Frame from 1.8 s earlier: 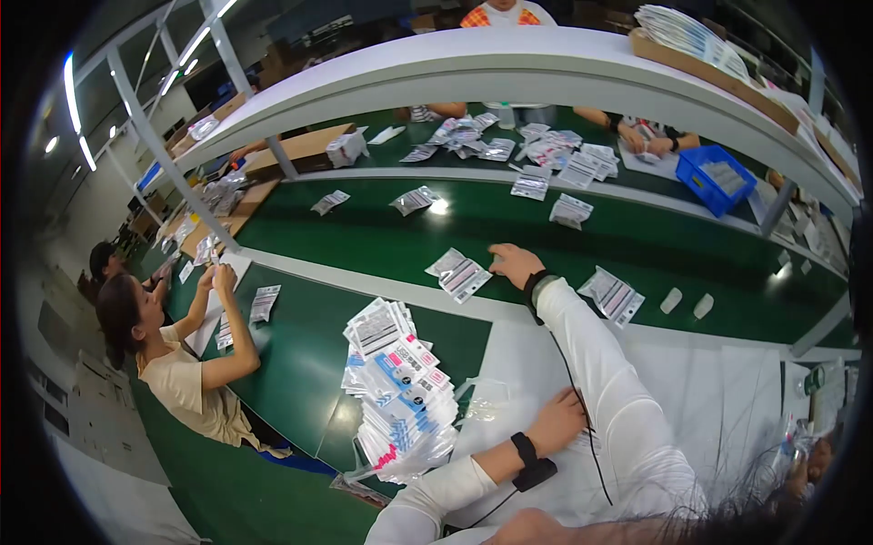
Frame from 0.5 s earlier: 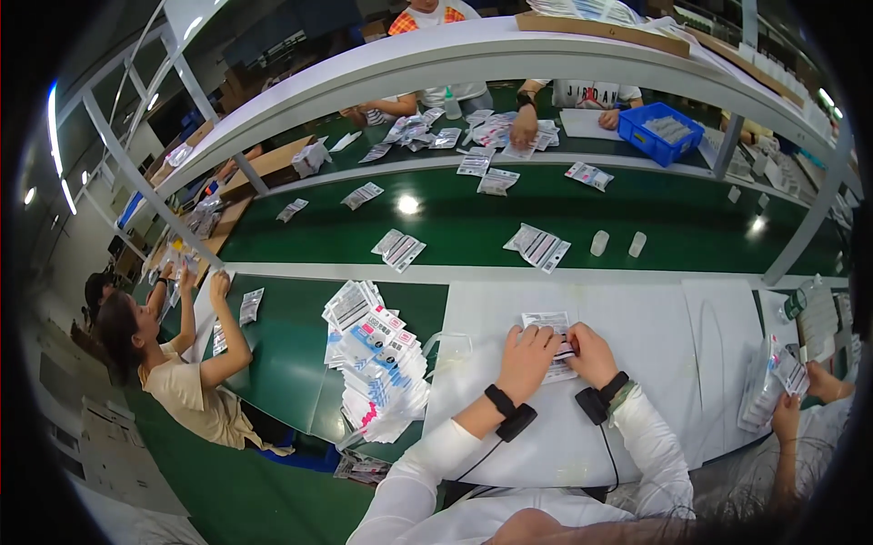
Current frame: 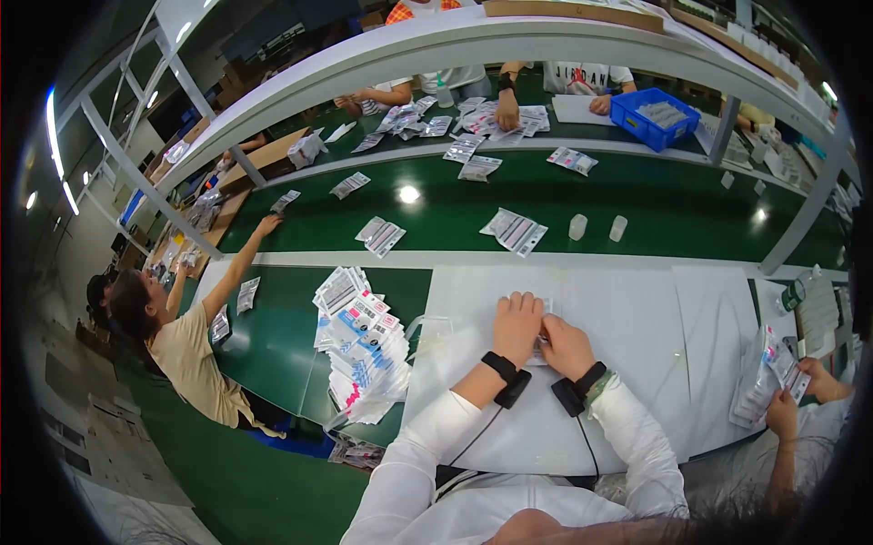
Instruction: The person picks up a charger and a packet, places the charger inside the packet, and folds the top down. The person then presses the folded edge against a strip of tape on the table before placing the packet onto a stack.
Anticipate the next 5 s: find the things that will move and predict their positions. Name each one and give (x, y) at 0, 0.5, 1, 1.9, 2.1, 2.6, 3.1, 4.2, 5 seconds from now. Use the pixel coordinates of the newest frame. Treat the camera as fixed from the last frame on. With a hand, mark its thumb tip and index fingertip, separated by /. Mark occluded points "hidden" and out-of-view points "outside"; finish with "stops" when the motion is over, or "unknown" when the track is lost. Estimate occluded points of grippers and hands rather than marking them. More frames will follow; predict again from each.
printed plastic packet: (540, 331) (538, 342) (548, 343) (565, 343) (567, 345) (570, 345) (580, 343) (627, 204) (627, 204)
left hand: (532, 318)/(534, 310) (514, 372)/(525, 352) (516, 394)/(530, 372) (530, 393)/(546, 364) (532, 388)/(541, 351) (545, 372)/(549, 347) (512, 365)/(519, 350) (568, 372)/(567, 361) (583, 388)/(595, 380)
right hand: (545, 340)/(543, 328) (559, 369)/(549, 347) (558, 370)/(556, 359) (690, 374)/(692, 364) (630, 360)/(609, 342) (595, 362)/(585, 340) (606, 340)/(598, 310) (601, 317)/(596, 294) (604, 368)/(593, 329)

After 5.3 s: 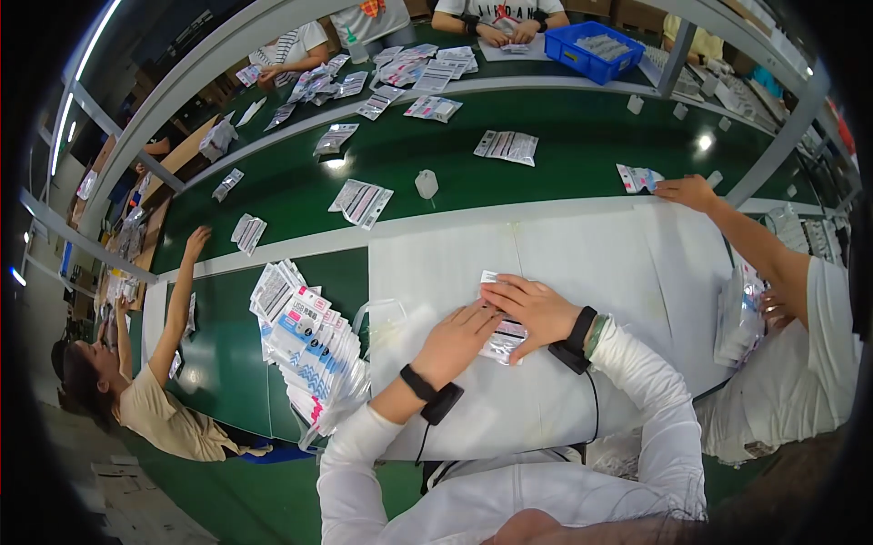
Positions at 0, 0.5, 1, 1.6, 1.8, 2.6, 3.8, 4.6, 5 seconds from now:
printed plastic packet: (503, 320) (522, 314) (517, 300) (522, 281) (522, 281) (523, 288) (541, 284) (556, 285) (560, 285)
white charger: (426, 184) (426, 184) (513, 291) hidden hidden hidden hidden hidden hidden
left hand: (483, 341)/(495, 327) (509, 323)/(521, 306) (506, 311)/(512, 291) (523, 300)/(533, 280) (525, 282)/(528, 269) (503, 332)/(510, 300) (522, 342)/(522, 312) (538, 331)/(542, 297) (543, 321)/(543, 294)
right hand: (513, 357)/(487, 292) (430, 187)/(413, 173) (527, 298)/(514, 273) (543, 286)/(542, 269) (543, 291)/(540, 275) (554, 315)/(541, 290) (531, 327)/(535, 320) (677, 283)/(667, 266) (601, 297)/(584, 281)

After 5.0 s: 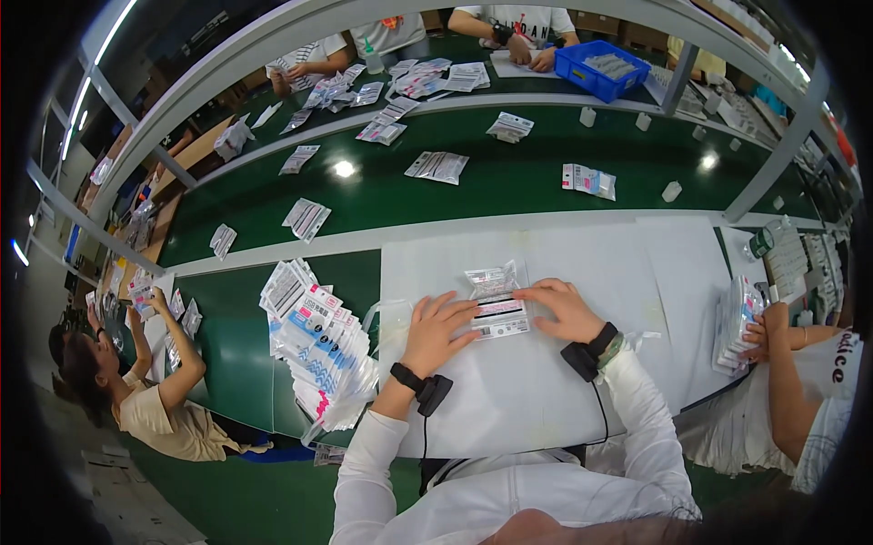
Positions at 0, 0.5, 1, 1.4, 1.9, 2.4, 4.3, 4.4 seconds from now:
printed plastic packet: (496, 301) (500, 299) (499, 291) (505, 189) stops
printed plastic packet: hidden hidden hidden hidden (472, 314) (540, 316) (558, 309) (556, 311)
white charger: (671, 191) (671, 191) (671, 191) (671, 191) (671, 191) (671, 191) (614, 244) (609, 267)
left hand: (476, 336)/(477, 309) (478, 325)/(481, 308) (384, 348)/(383, 329) (324, 346)/(318, 336) (457, 335)/(457, 323) (520, 329)/(533, 317) (543, 330)/(557, 314) (543, 331)/(555, 315)
right hand: (539, 315)/(519, 299) (532, 315)/(522, 300) (519, 270)/(498, 235) (523, 274)/(518, 241) (497, 327)/(491, 295) (545, 292)/(530, 267) (610, 257)/(609, 234) (599, 283)/(597, 259)

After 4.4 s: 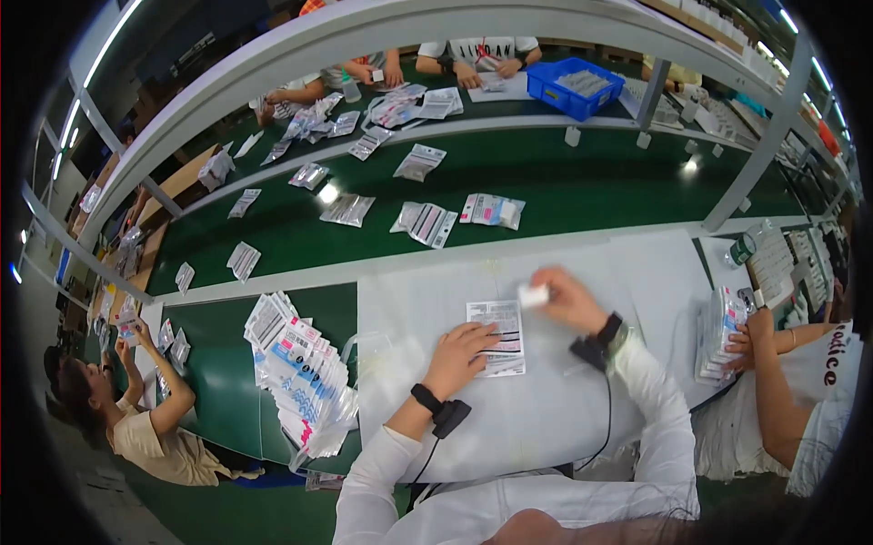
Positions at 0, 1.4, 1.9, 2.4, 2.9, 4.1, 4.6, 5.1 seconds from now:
printed plastic packet: (496, 338) (513, 320) (525, 322) (533, 323) (536, 324) (559, 316) (564, 315) (571, 315)
left hand: (483, 358)/(495, 341) (511, 317)/(515, 309) (510, 336)/(513, 319) (498, 360)/(507, 335) (506, 318)/(503, 310) (517, 357)/(534, 343) (535, 349)/(540, 335) (542, 348)/(547, 334)
right hand: (539, 310)/(535, 285) (533, 336)/(532, 320) (543, 345)/(540, 321) (555, 341)/(544, 324) (555, 346)/(543, 327) (542, 357)/(546, 351) (545, 355)/(548, 349) (570, 350)/(573, 345)

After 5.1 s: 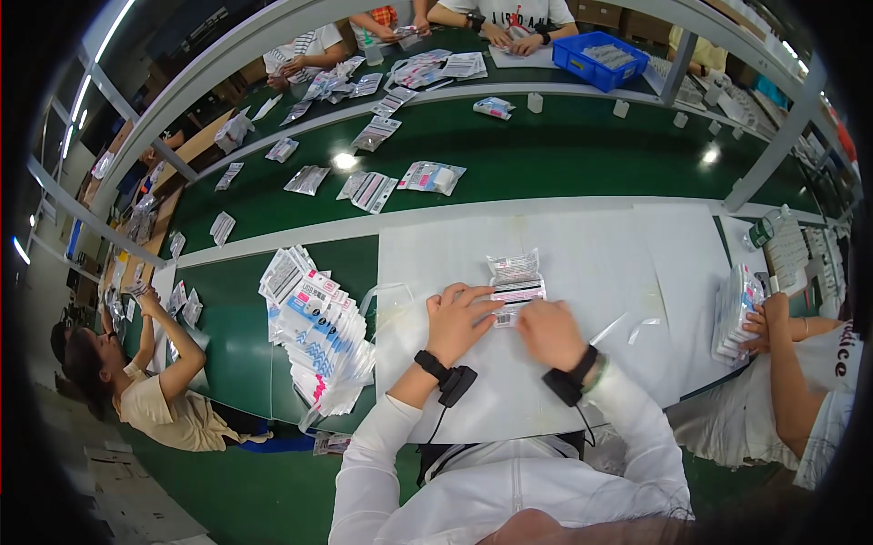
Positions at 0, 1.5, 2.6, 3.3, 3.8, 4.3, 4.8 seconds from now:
printed plastic packet: (516, 287) (539, 170) stops
printed plastic packet: hidden hidden (419, 270) (567, 300) stops
left hand: (490, 319)/(496, 305) (483, 313)/(490, 298) (418, 295)/(406, 283) (554, 306)/(564, 294) (560, 315)/(562, 310) (549, 312)/(563, 299) (547, 303)/(576, 286)
right hand: (520, 324)/(523, 319) (586, 293)/(567, 285) (543, 313)/(538, 279) (563, 264)/(548, 248) (571, 295)/(555, 274) (568, 333)/(555, 272) (643, 206)/(652, 171)

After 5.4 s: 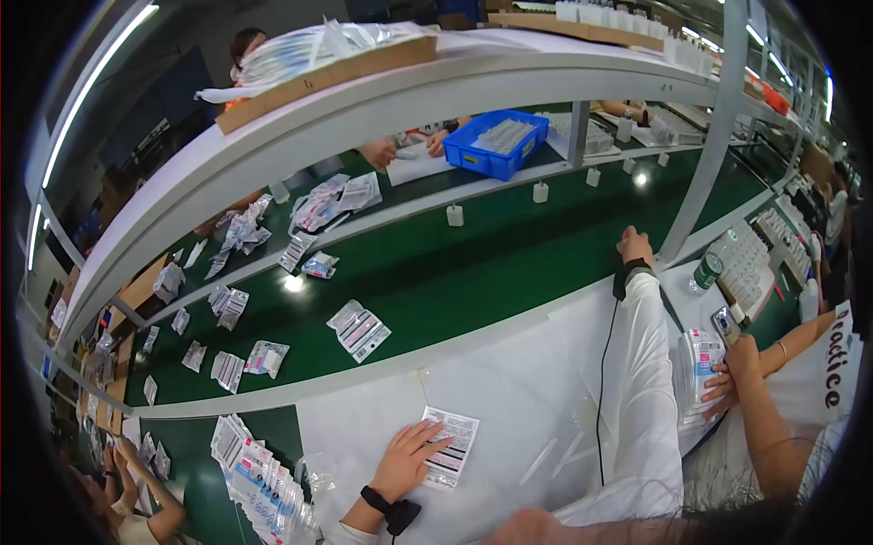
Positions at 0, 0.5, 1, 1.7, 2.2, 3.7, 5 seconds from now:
printed plastic packet: (445, 447) (465, 432) (464, 428) (456, 420) (461, 421) stops
white charger: (629, 234) (461, 452) (459, 473) hidden hidden hidden hidden
left hand: (422, 459)/(451, 440) (452, 451)/(465, 428) (467, 443)/(472, 429) (451, 435)/(456, 420) (448, 411)/(448, 403) (437, 456)/(445, 445) (427, 452)/(437, 435)
right hand: (621, 246)/(627, 229) (494, 438)/(475, 422) (488, 460)/(480, 444) (484, 429)/(480, 411) (479, 436)/(470, 416) (448, 461)/(452, 454) (514, 435)/(487, 423)

